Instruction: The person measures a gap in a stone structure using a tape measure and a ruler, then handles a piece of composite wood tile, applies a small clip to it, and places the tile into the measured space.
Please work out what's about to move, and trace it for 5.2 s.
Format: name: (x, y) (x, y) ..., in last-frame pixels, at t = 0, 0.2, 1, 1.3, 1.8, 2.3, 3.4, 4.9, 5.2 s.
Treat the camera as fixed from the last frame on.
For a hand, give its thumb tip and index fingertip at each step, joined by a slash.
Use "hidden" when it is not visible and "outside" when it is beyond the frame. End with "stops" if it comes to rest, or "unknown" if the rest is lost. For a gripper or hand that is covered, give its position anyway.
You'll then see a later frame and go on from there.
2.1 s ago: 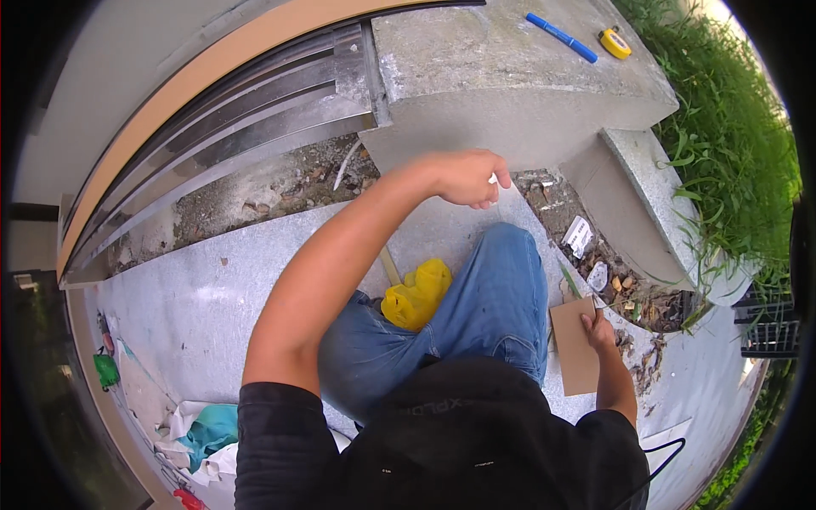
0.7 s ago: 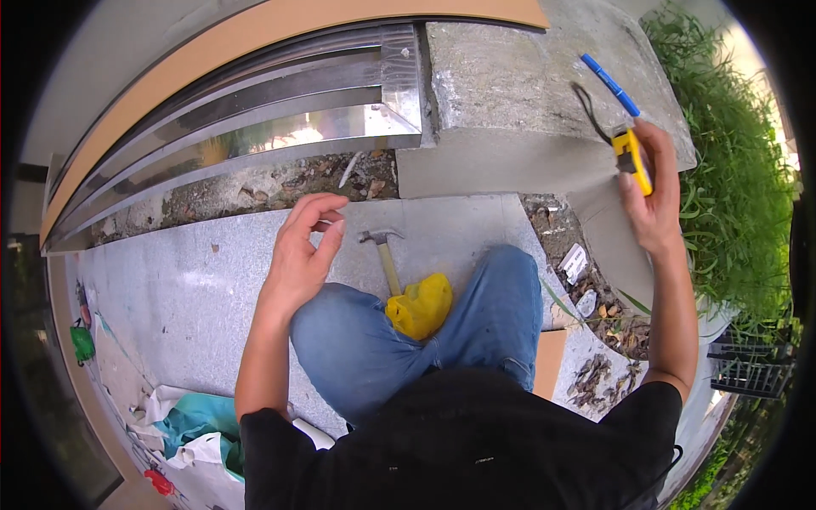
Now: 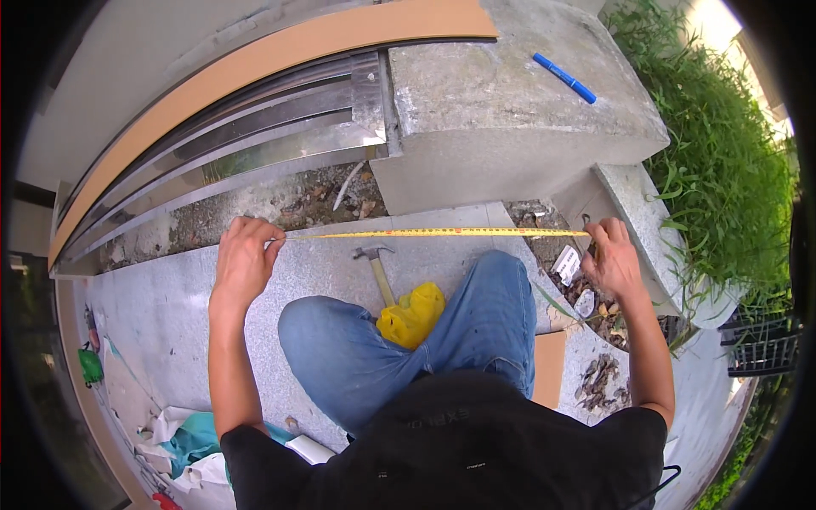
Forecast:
yellow tape measure: (592, 237) (584, 246) (608, 302) (521, 281) (525, 284) (521, 297) (526, 290) (532, 279) (538, 275)
left hand: (285, 241)/(286, 235) (357, 246)/(362, 229) (429, 176)/(425, 174) (415, 166)/(405, 181) (428, 159)/(404, 177) (414, 162)/(388, 174) (419, 162)/(393, 176) (428, 166)/(402, 181) (431, 167)/(408, 181)
right hand: (588, 254)/(587, 224) (586, 257)/(586, 227) (613, 271)/(606, 285) (525, 246)/(523, 259) (532, 248)/(526, 263) (542, 258)/(534, 272) (539, 254)/(532, 263) (538, 248)/(530, 257) (540, 246)/(531, 257)

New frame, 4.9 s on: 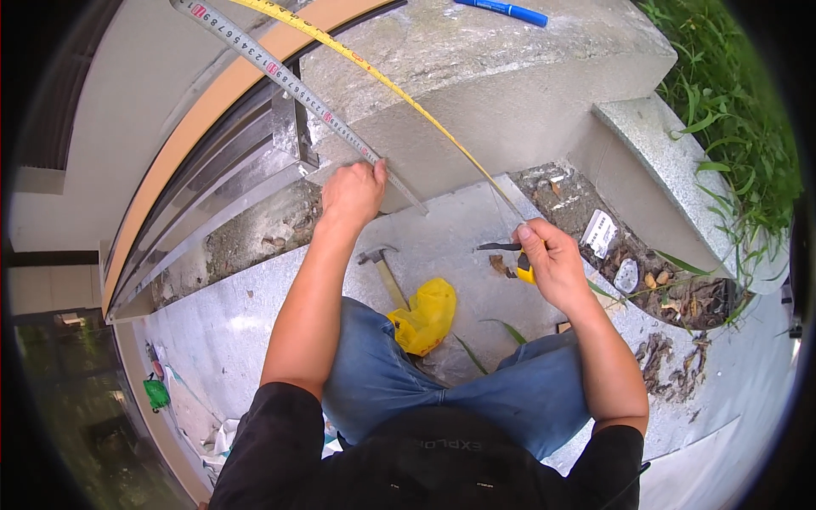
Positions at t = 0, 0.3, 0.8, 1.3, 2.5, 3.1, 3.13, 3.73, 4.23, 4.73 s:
yellow tape measure: (527, 268) (531, 263) (532, 259) (536, 254) (513, 251) (611, 6) (606, 9) (612, 14) (612, 9) (596, 6)
long composite wood plank: (210, 105) (210, 105) (210, 105) (210, 105) (210, 105) (208, 118) (210, 116) (238, 117) (253, 156) (259, 143)
left hand: (382, 161)/(365, 182) (385, 161)/(372, 180) (386, 157)/(372, 180) (387, 158)/(374, 180) (464, 264)/(461, 246) (288, 18)/(282, 12) (290, 19)/(281, 13) (312, 32)/(290, 39) (313, 74)/(289, 75) (377, 124)/(358, 66)
right hand: (521, 231)/(518, 241) (524, 228)/(521, 241) (530, 221)/(524, 234) (536, 215)/(530, 229) (504, 252)/(522, 205) outside outside (586, 2)/outside outside (577, 1)/outside

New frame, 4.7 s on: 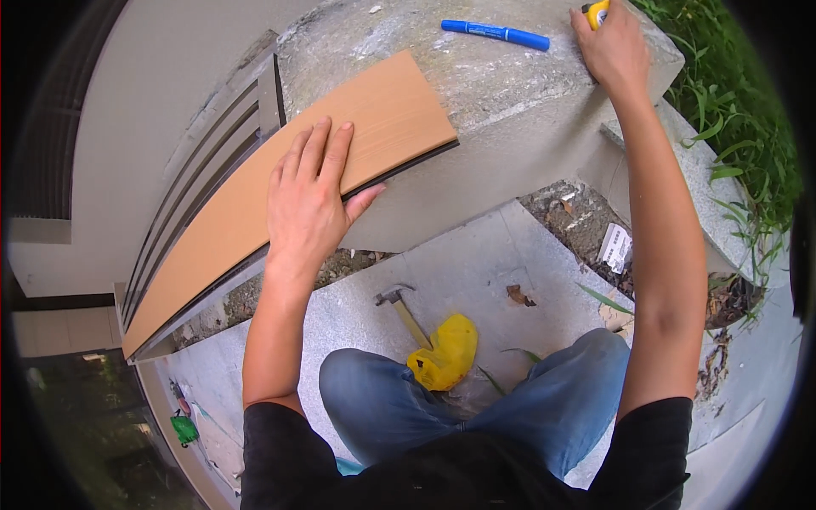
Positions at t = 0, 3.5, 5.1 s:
long composite wood plank: (261, 198) (230, 208) (187, 279)
left hand: (378, 187)/(348, 126) (200, 263)/(202, 287) (196, 282)/(209, 285)
right hand: (576, 11)/outside (558, 13)/outside (429, 161)/(390, 87)

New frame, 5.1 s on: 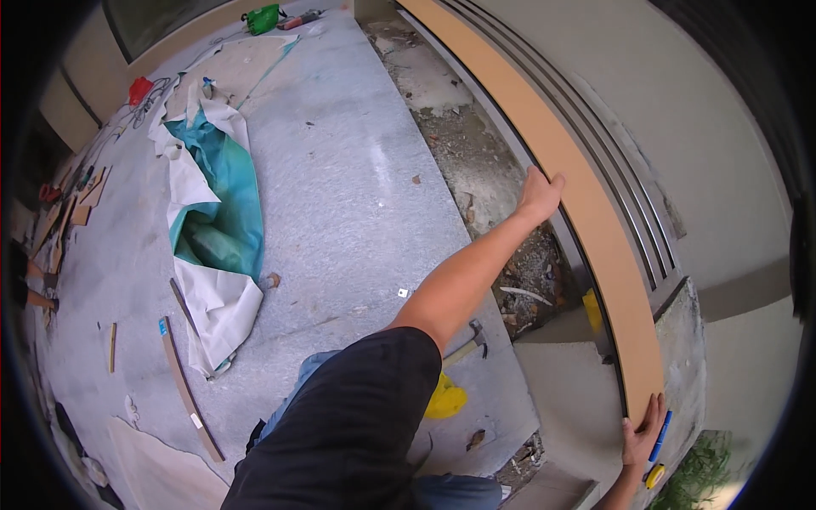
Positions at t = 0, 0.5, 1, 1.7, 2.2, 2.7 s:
long composite wood plank: (567, 166) (585, 208) (632, 317) (648, 367) (614, 261) (640, 301)
left hand: (561, 174)/(540, 173) (551, 156)/(534, 164) (573, 176)/(553, 186) (576, 174)/(554, 184) (566, 171)/(535, 173) (623, 372)/(653, 355)
right hand: (626, 423)/(658, 398) (643, 396)/(651, 385) (654, 389)/(659, 380) (660, 394)/(665, 386) (664, 404)/(663, 392) (664, 407)/(662, 397)

